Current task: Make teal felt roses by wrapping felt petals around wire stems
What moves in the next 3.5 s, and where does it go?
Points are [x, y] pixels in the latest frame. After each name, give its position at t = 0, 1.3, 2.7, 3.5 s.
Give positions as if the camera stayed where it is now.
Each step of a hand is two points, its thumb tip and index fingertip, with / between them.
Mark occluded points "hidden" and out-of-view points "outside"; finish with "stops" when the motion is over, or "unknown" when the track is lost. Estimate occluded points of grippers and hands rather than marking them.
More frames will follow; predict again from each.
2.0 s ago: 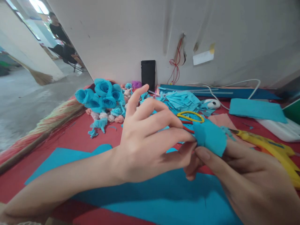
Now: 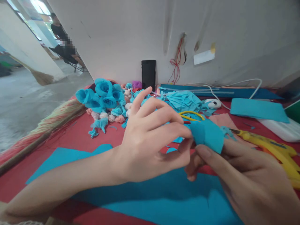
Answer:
teal felt petal: [207, 135] [206, 132] [205, 129] [206, 130]
left hand: [187, 132]/[185, 141] [190, 138]/[186, 141] [183, 129]/[184, 138] [195, 134]/[186, 136]
right hand: [197, 147]/[198, 175] [197, 144]/[194, 167] [202, 140]/[195, 171] [207, 143]/[197, 163]

